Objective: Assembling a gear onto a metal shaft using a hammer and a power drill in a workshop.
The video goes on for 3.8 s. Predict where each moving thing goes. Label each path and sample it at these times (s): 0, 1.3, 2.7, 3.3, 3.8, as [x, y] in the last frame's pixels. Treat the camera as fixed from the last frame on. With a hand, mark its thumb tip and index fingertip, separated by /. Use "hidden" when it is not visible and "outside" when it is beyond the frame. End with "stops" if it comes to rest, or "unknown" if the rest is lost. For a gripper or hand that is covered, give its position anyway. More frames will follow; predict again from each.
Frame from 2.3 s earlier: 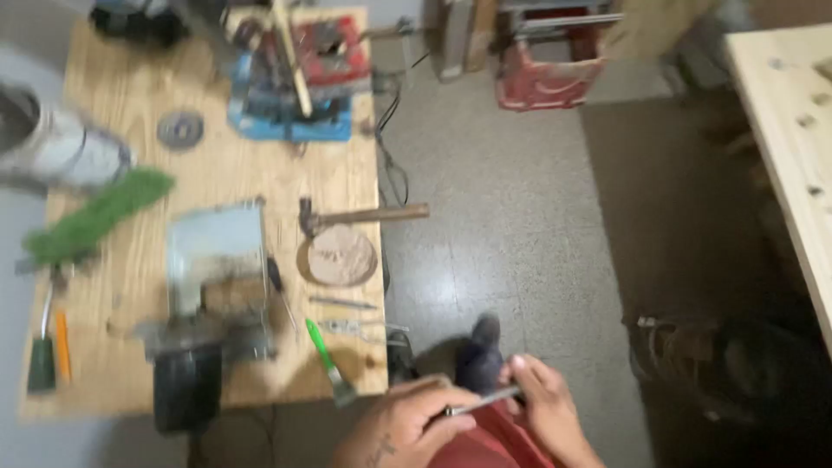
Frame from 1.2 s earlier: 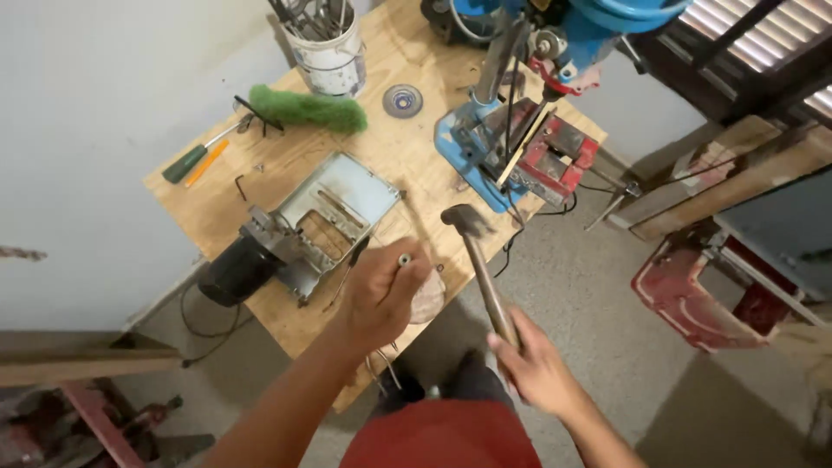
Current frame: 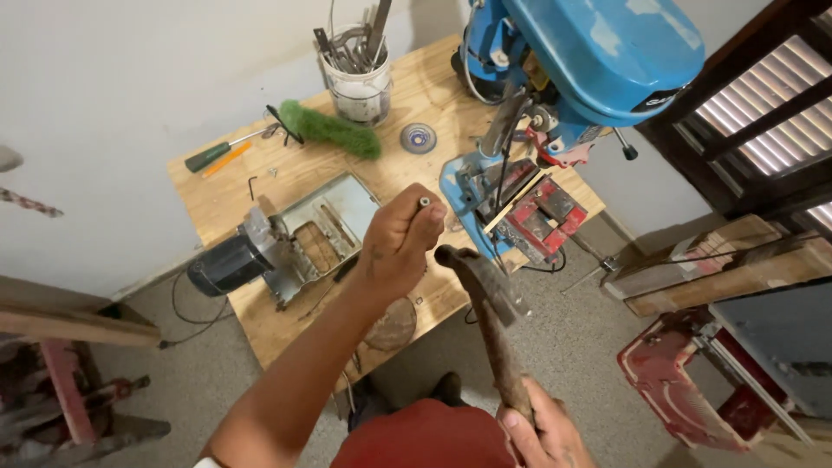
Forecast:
claw hammer with wooden handle: [494, 331] [484, 327] [519, 307] [486, 287] [535, 290]
silver metal shaft: [425, 203] [385, 237] [385, 230] [379, 236] [373, 214]
small metal gear: hidden [418, 260] [423, 232] [423, 247] [410, 223]
left hand: [438, 210]/[440, 228] [356, 206]/[379, 229] [402, 208]/[395, 247] [402, 212]/[388, 258] [399, 191]/[380, 238]
right hand: [504, 410]/[496, 398] [491, 398]/[481, 383] [517, 399]/[489, 370] [489, 349]/[491, 369] [513, 360]/[501, 378]

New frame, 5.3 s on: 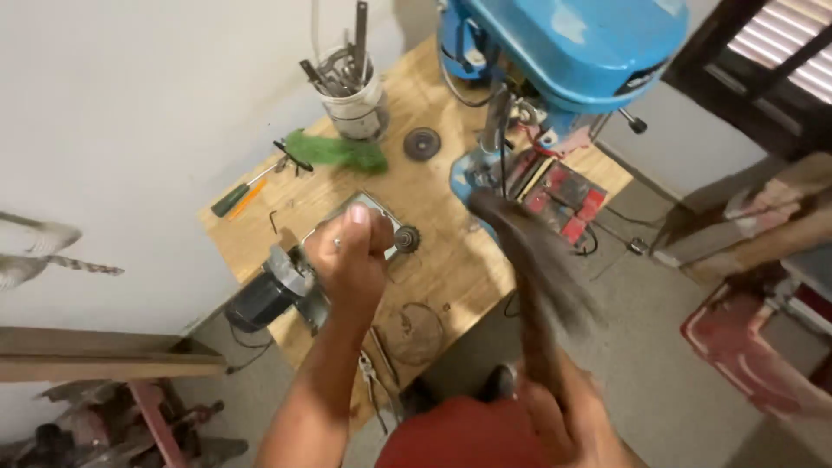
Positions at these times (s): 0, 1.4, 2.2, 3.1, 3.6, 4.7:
claw hammer with wooden handle: [536, 306] [587, 240] [676, 249] [552, 261] [494, 275] [484, 356]
silver metal shaft: [348, 242] [399, 303] [393, 354] [441, 344] [431, 343] [429, 326]
small metal gear: [407, 239] [466, 344] [521, 332] [486, 321] [460, 328] [442, 298]
left hand: [360, 212]/[358, 253] [373, 268]/[379, 269] [362, 363]/[339, 355] [441, 354]/[444, 342] [434, 349]/[431, 338] [422, 334]/[427, 349]
right hand: [533, 371]/[519, 358] [467, 375]/[493, 347] [532, 359]/[557, 327] [495, 328]/[502, 322] [468, 332]/[475, 334] [491, 364]/[510, 361]

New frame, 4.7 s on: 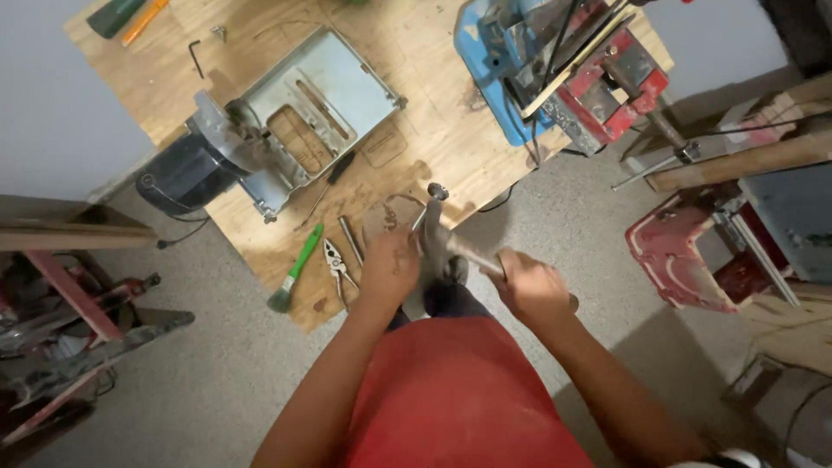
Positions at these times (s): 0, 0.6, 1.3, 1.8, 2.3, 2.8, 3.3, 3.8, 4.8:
claw hammer with wooden handle: [478, 260] [463, 343] [466, 312] [495, 255] [444, 357] [472, 281] [480, 297] [463, 386] [476, 380]
silver metal shaft: [419, 222] [418, 223] [424, 222] [401, 239] [400, 234] [407, 218] [413, 231] [407, 214] [408, 226]
small metal gear: [438, 191] [434, 188] [439, 177] [406, 204] [406, 193] [414, 183] [419, 192] [413, 173] [423, 183]
left hand: [411, 232]/[414, 248] [410, 240]/[415, 247] [424, 249]/[431, 243] [397, 248]/[398, 265] [398, 244]/[401, 263] [405, 258]/[413, 282] [421, 250]/[429, 248] [409, 227]/[418, 251] [403, 232]/[397, 260]
right hand: [487, 270]/[505, 267] [470, 303]/[489, 301] [491, 300]/[497, 289] [524, 264]/[538, 253] [482, 293]/[504, 303] [523, 282]/[517, 282] [519, 280]/[514, 276] [473, 337]/[483, 290] [494, 308]/[495, 304]

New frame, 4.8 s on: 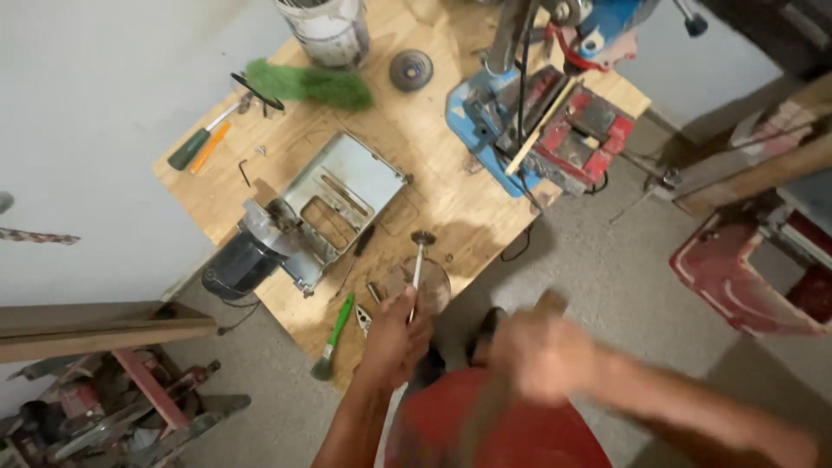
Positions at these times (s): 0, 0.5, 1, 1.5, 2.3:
claw hammer with wooden handle: [491, 409] [488, 317] [491, 235] stops
silver metal shaft: [416, 277] [407, 277] [411, 290] [458, 307] [412, 209]
small metal gear: [422, 238] [412, 239] [418, 250] [479, 268] [594, 265]
left hand: [412, 283]/[410, 308] [402, 292]/[407, 315] [406, 308]/[416, 339] [445, 328]/[465, 359] [406, 223]/[400, 223]
right hand: [499, 338]/[501, 335] [532, 316]/[523, 304] [500, 258]/[511, 247] [489, 291]/[463, 251] [606, 268]/[581, 246]

